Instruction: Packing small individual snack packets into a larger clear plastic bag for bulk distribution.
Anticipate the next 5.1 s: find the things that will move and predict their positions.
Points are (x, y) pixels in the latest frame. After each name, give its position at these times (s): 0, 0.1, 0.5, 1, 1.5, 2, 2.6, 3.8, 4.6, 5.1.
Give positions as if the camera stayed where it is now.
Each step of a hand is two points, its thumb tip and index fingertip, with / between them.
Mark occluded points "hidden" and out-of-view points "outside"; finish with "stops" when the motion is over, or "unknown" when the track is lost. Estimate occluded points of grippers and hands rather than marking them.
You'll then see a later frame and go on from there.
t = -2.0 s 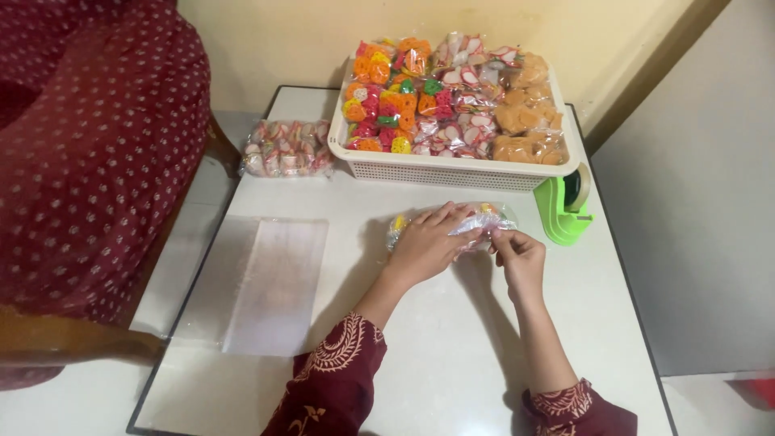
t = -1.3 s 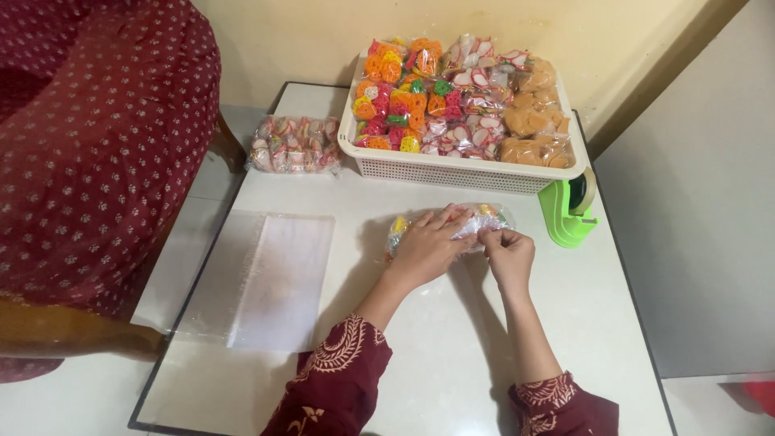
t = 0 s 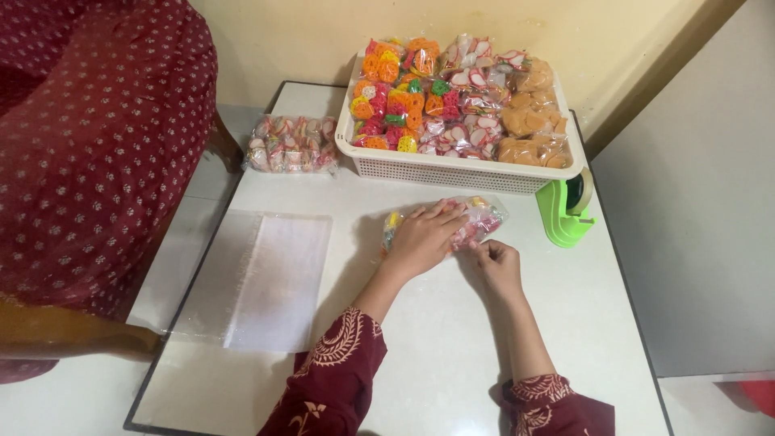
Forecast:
clear plastic bag of colorful snack packets: (446, 225) (445, 224) (445, 226) (447, 221) (437, 224) (437, 225) (496, 218) (509, 214) stops
left hand: (456, 236)/(469, 218) (456, 237)/(468, 220) (457, 239)/(470, 221) (447, 232)/(451, 208) (405, 238)/(418, 224) (408, 241)/(415, 231) (467, 228)/(472, 221) (479, 224)/(483, 218) stops
right hand: (472, 241)/(475, 260) (488, 241)/(487, 257) (480, 232)/(478, 224) (485, 225)/(474, 205) (428, 237)/(416, 222) (429, 239)/(423, 228) (598, 216)/(593, 210) (590, 222)/(586, 229) (585, 234)/(581, 244) (587, 232)/(585, 236)

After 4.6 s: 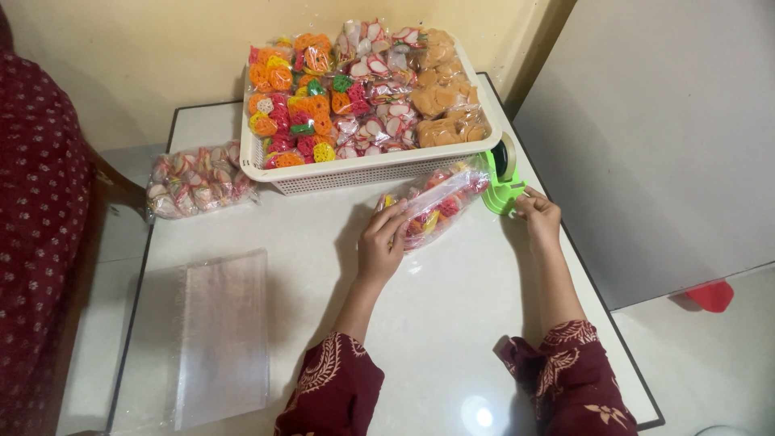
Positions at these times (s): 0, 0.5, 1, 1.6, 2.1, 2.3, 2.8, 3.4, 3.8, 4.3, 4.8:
clear plastic bag of colorful snack packets: (434, 203) (433, 204) (433, 205) (381, 232) (370, 236) (368, 237) (370, 239) (370, 248) (358, 260) (365, 257) (365, 258)
left hand: (407, 222)/(412, 214) (406, 222)/(410, 215) (405, 224)/(406, 212) (355, 258)/(355, 254) (347, 273)/(345, 266) (347, 274)/(343, 268) (346, 272)/(351, 260) (349, 288)/(345, 289) (323, 256)/(317, 228) (318, 262)/(327, 231) (338, 256)/(329, 220)
right hand: (518, 199)/(516, 210) (520, 195)/(519, 200) (518, 211)/(514, 214) (365, 254)/(363, 260) (366, 257)/(369, 267) (368, 260)/(371, 269) (356, 267)/(375, 273) (402, 256)/(402, 258) (382, 233)/(374, 210) (384, 229)/(373, 212) (387, 238)/(377, 210)

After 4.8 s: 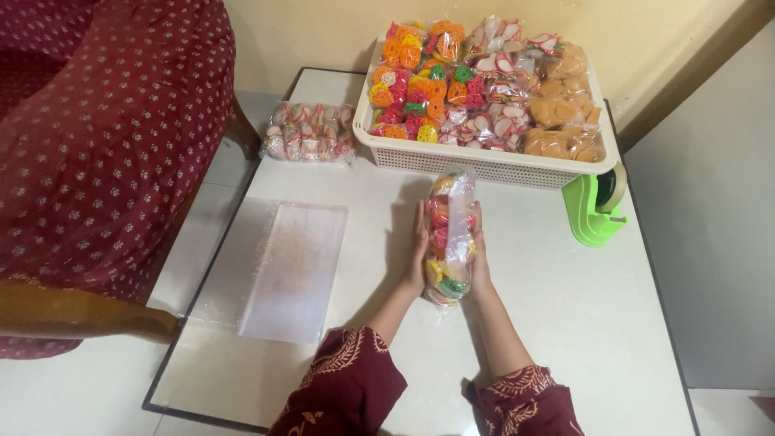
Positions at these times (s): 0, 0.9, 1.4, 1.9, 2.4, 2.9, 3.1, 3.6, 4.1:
clear plastic bag of colorful snack packets: (449, 237) (447, 259) (449, 259) (447, 261) (451, 260) (452, 261) (446, 265) stops
left hand: (429, 226)/(424, 193) (410, 216)/(418, 221) (452, 218)/(440, 185) (430, 207)/(431, 184) (437, 216)/(440, 189) (423, 254)/(421, 227) (429, 263)/(424, 237) (427, 269)/(419, 232) (428, 261)/(424, 223)
right hand: (477, 225)/(472, 197) (480, 221)/(463, 224) (466, 216)/(463, 219) (461, 226)/(463, 224) (464, 211)/(470, 182) (478, 249)/(466, 221) (474, 259)/(468, 229) (507, 258)/(481, 229) (479, 253)/(467, 223)

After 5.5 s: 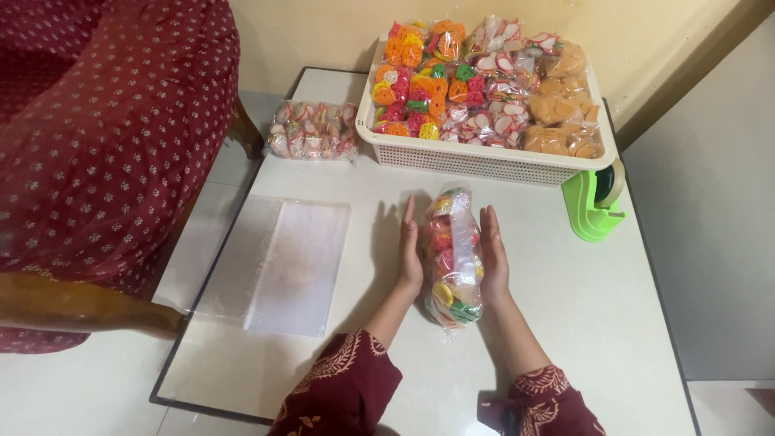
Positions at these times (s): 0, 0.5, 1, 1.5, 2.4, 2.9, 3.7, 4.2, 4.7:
clear plastic bag of colorful snack packets: (453, 257) (457, 259) (478, 261) (471, 277) (461, 271) (450, 241) (450, 236) (448, 227) (450, 222)
left hand: (414, 220)/(410, 195) (440, 245)/(428, 219) (462, 222)/(457, 202) (429, 237)/(426, 233) (435, 280)/(435, 243) (414, 281)/(406, 242) (392, 253)/(395, 240) (410, 227)/(394, 206) (416, 194)/(412, 166)
right hand: (498, 232)/(490, 204) (490, 239)/(467, 230) (519, 267)/(515, 223) (503, 277)/(497, 249) (436, 330)/(445, 259) (482, 292)/(516, 265) (506, 272)/(504, 268) (492, 240)/(498, 226) (486, 247)/(488, 249)

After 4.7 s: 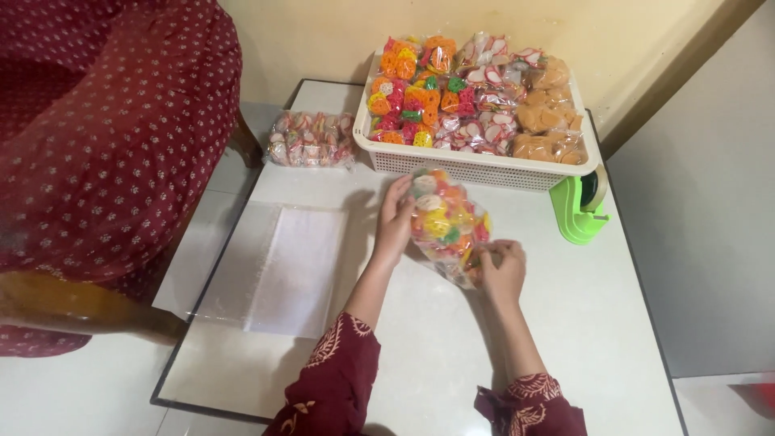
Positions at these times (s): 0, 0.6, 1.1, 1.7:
clear plastic bag of colorful snack packets: (446, 225) (517, 225) (451, 232) (442, 242)
left hand: (413, 198)/(409, 172) (508, 191)/(502, 177) (410, 194)/(420, 183) (399, 237)/(388, 222)
right hand: (480, 250)/(482, 252) (545, 214)/(526, 202) (469, 226)/(488, 211) (485, 246)/(500, 232)

